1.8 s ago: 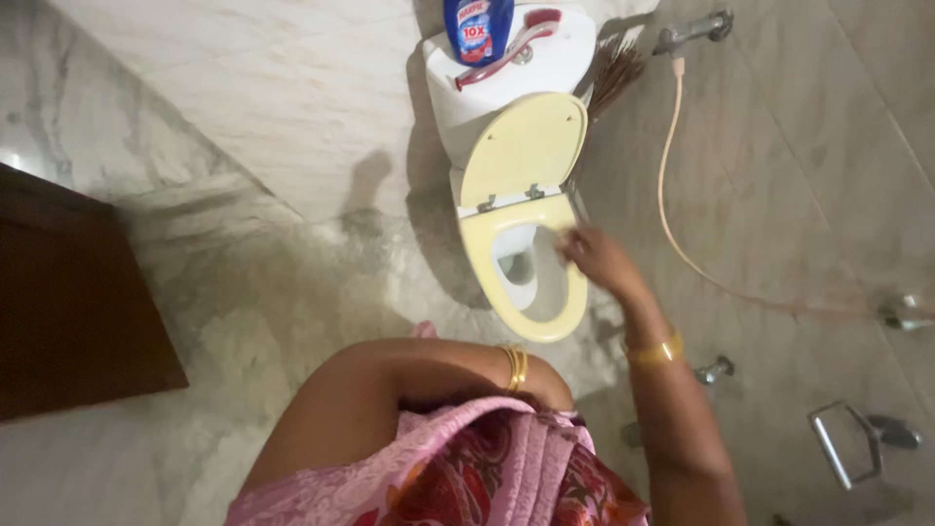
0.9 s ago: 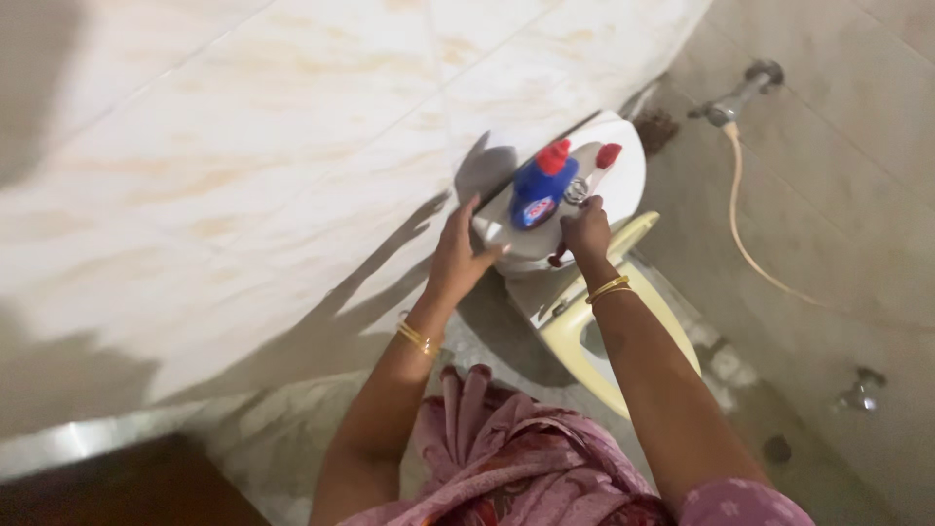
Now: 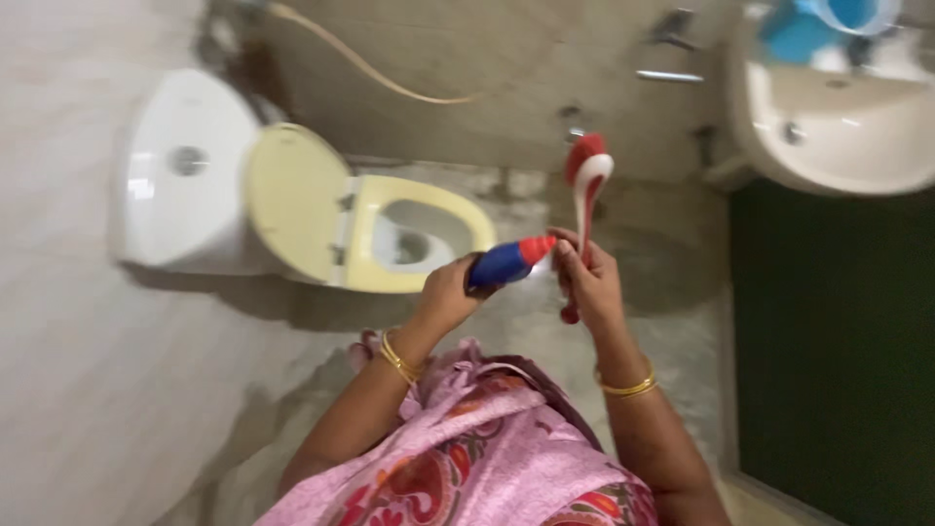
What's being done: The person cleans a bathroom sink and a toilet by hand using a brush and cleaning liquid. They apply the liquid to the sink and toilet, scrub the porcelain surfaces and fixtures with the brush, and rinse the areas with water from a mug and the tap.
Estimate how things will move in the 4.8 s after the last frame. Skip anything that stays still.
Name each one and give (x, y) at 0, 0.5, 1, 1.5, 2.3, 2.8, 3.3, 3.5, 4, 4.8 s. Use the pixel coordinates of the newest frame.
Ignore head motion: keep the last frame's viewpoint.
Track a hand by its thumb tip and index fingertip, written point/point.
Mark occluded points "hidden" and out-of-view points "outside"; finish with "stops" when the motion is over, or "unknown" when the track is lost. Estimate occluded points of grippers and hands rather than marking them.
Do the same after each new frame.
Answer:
blue cleaner bottle: (501, 266) (627, 276) (741, 247) (763, 189) (680, 123) (584, 179) (507, 238) (488, 249) (516, 251) (515, 293)
red bottle cap: (538, 248) (622, 276) (721, 255) (711, 205) (557, 121) (470, 169) (429, 230) (422, 237) (497, 236) (471, 252)
red and white scrub brush: (584, 212) (748, 223) (847, 187) (800, 130) (697, 86) (574, 171) (481, 238) (459, 248) (498, 240) (497, 308)
blue plastic mug with white rim: (821, 20) (821, 20) (821, 20) (821, 20) outside (682, 94) (617, 129) (611, 111) (598, 81) (537, 168)
left hand: (500, 286)/(488, 258) (598, 295)/(604, 264) (697, 274)/(708, 245) (704, 227)/(707, 207) (636, 158)/(607, 147) (548, 202)/(524, 202) (493, 252)/(471, 254) (478, 261)/(455, 264) (514, 269)/(490, 264) (519, 294)/(497, 298)
right hand: (563, 252)/(555, 239) (663, 267)/(664, 249) (767, 249)/(769, 225) (737, 207)/(733, 191) (790, 45)/(784, 33) (691, 115)/(691, 111) (594, 150)/(606, 141) (586, 127)/(591, 119) (602, 119)/(601, 110) (531, 163)/(528, 153)

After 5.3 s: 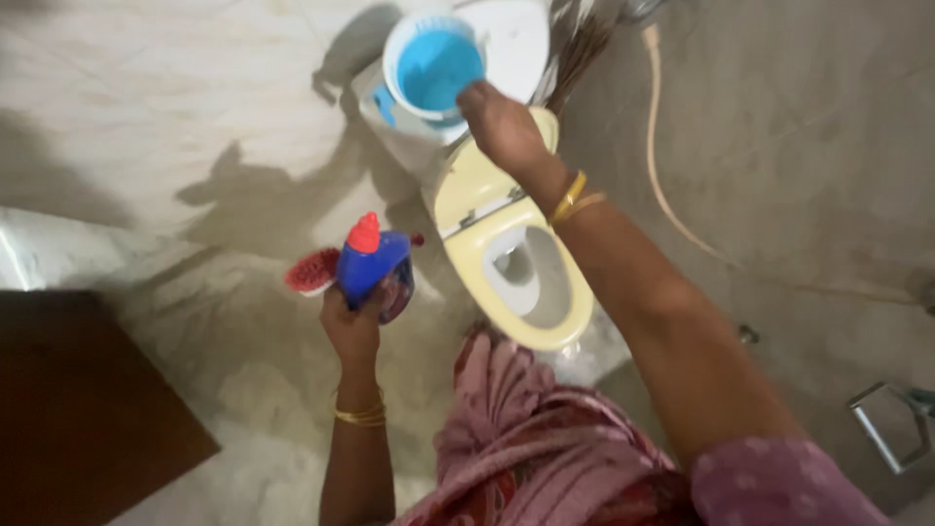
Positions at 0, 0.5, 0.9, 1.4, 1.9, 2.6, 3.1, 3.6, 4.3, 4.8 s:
blue cleaner bottle: (375, 272) (374, 241) (382, 239) (411, 218) (436, 210) (432, 244) (502, 280) (603, 395) outside outside
red bottle cap: (364, 232) (368, 206) (378, 205) (414, 188) (460, 194) (461, 231) (544, 289) (633, 418) outside outside
red and white scrub brush: (330, 266) (333, 233) (343, 228) (377, 205) (410, 197) (410, 229) (493, 251) (608, 356) outside outside
blue plastic mug with white rim: (435, 70) (409, 18) outside outside outside outside outside outside hidden hidden
pale yellow toilet lid: (485, 175) (485, 175) (485, 175) (495, 128) (496, 218) (480, 217) (706, 392) stops
left hand: (386, 290)/(366, 281) (374, 261)/(358, 244) (386, 255)/(367, 239) (413, 232)/(395, 214) (438, 223)/(429, 208) (431, 257)/(424, 241) (488, 293)/(492, 268) (583, 404)/(612, 378) outside outside
right hand: (472, 115)/(467, 106) (455, 75)/(449, 59) (482, 78)/(485, 56) (484, 97)/(498, 102) (524, 283)/(542, 280) (525, 276)/(522, 290) (574, 262)/(568, 255) (601, 400)/(593, 378) outside outside

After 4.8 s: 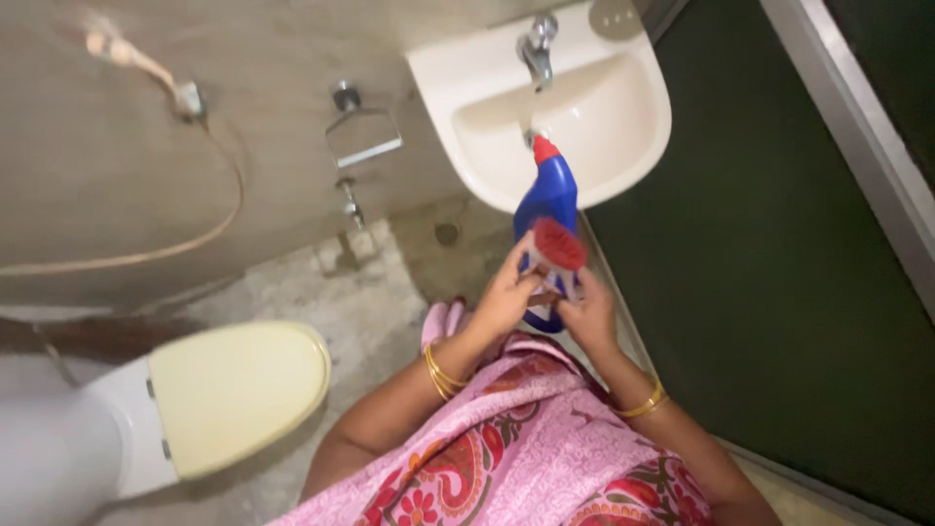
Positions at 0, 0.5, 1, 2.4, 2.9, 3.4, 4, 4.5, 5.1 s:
blue cleaner bottle: (546, 219) (475, 274) (470, 241) (476, 168) (398, 154) (407, 149) (481, 189) (521, 226) (505, 234)
red bottle cap: (544, 149) (413, 213) (396, 180) hidden (422, 194) (428, 194) (431, 202) (416, 189) (475, 171)
red and white scrub brush: (561, 269) (524, 258) (520, 223) (627, 184) (635, 193) (627, 189) (604, 188) (569, 174) (547, 179)
left hand: (531, 279)/(529, 235) (409, 226)/(414, 190) (393, 193)/(379, 156) (445, 162)/(476, 158) (410, 171)/(417, 169) (409, 165)/(421, 165) (465, 207)/(461, 194) (417, 192)/(417, 174) (474, 178)/(463, 156)
right hand: (553, 293)/(564, 264) (505, 301)/(500, 286) (505, 260)/(503, 248) (619, 209)/(612, 195) (625, 218)/(621, 203) (621, 217)/(616, 201) (584, 222)/(591, 206) (544, 226)/(558, 201) (526, 236)/(540, 211)

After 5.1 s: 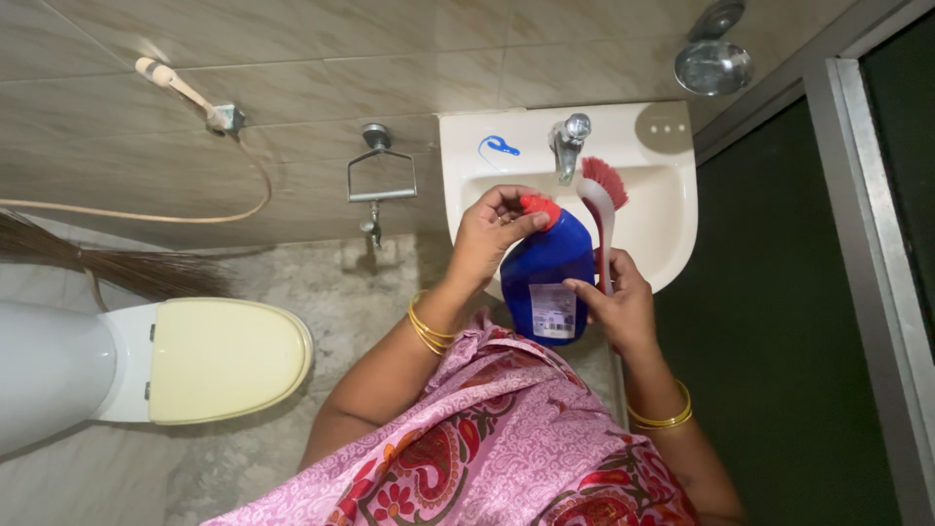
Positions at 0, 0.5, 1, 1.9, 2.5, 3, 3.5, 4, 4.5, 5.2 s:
blue cleaner bottle: (549, 275) (548, 274) (545, 276) (478, 295) (424, 289) (422, 267) (395, 320) outside outside outside
red bottle cap: (539, 209) (534, 217) (520, 254) (236, 487) (175, 372) (245, 268) (340, 344) outside outside outside
red and white scrub brush: (605, 234) (608, 233) (612, 226) (573, 191) (528, 189) (514, 187) (425, 266) (288, 500) (226, 342) (72, 159)
left hand: (537, 216)/(532, 191) (549, 218)/(523, 170) (551, 230)/(521, 171) (507, 226)/(466, 177) (463, 238)/(434, 191) (461, 237)/(447, 207) (424, 345)/(394, 316) outside outside (212, 407)/(176, 398)
right hand: (570, 282)/(589, 262) (569, 283)/(589, 260) (575, 281)/(593, 258) (550, 256)/(561, 229) (512, 253)/(520, 227) (510, 251)/(512, 225) (458, 311)/(442, 291) (349, 506)/(326, 495) (256, 387)/(254, 368) (99, 220)/(98, 197)

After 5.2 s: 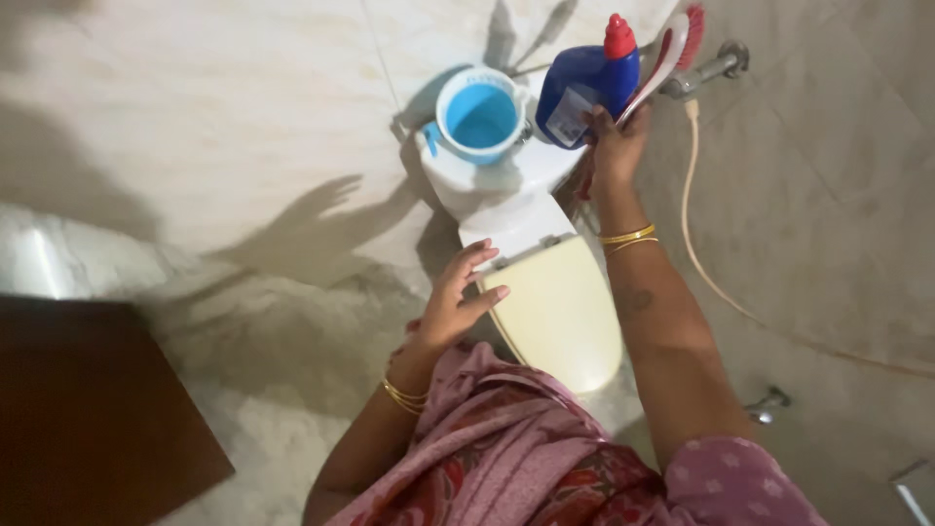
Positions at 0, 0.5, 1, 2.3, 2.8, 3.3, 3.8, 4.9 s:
blue cleaner bottle: (584, 95) (553, 6) outside outside stops
red bottle cap: (619, 37) outside outside outside outside hidden hidden hidden
red and white scrub brush: (652, 83) (634, 69) (643, 80) (672, 114) (709, 298) (709, 412) (666, 443) (703, 514)
cream hand sprayer with hose: (878, 177) (878, 177) (878, 177) (878, 177) (878, 177) (878, 177) (782, 160) outside
left hand: (501, 295)/(491, 256) (473, 212)/(473, 178) (463, 208)/(467, 176) (543, 148)/(547, 102) (633, 216)/(640, 171) (769, 241)/(760, 190) (726, 187)/(732, 172) outside/(736, 505)
right hand: (596, 116)/(615, 108) (583, 97)/(606, 84) (588, 96)/(619, 85) (626, 129)/(648, 122) (671, 293)/(685, 295) (670, 404)/(686, 401) (629, 439)/(637, 437) outside/(699, 520)

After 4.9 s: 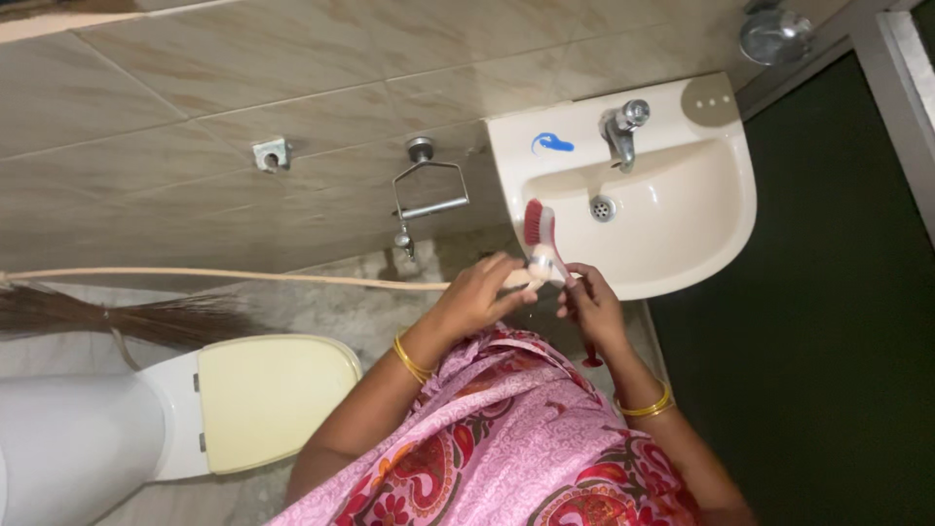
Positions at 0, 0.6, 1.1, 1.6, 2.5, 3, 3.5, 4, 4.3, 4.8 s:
red and white scrub brush: (558, 267) (573, 248) (540, 159) (605, 173) (617, 150) (582, 154) (580, 173) (576, 165) (575, 160) (519, 186)
cream hand sprayer with hose: (523, 273) (545, 247) (137, 172) outside (196, 159) (229, 157) (111, 142) (169, 133) stops
left hand: (530, 295)/(523, 268) (527, 268)/(525, 238) (285, 222)/(282, 190) (261, 201)/(269, 166) (325, 206)/(321, 169) (325, 198)/(313, 177) (226, 158)/(200, 136) (298, 204)/(236, 185) (480, 249)/(452, 187) (491, 257)/(457, 192)
right hand: (570, 282)/(564, 270) (579, 268)/(580, 250) (571, 177)/(569, 164) (609, 198)/(613, 192) (612, 170)/(610, 151) (587, 178)/(586, 159) (583, 194)/(589, 177) (587, 203)/(587, 180) (583, 189)/(586, 177) (553, 214)/(543, 189)

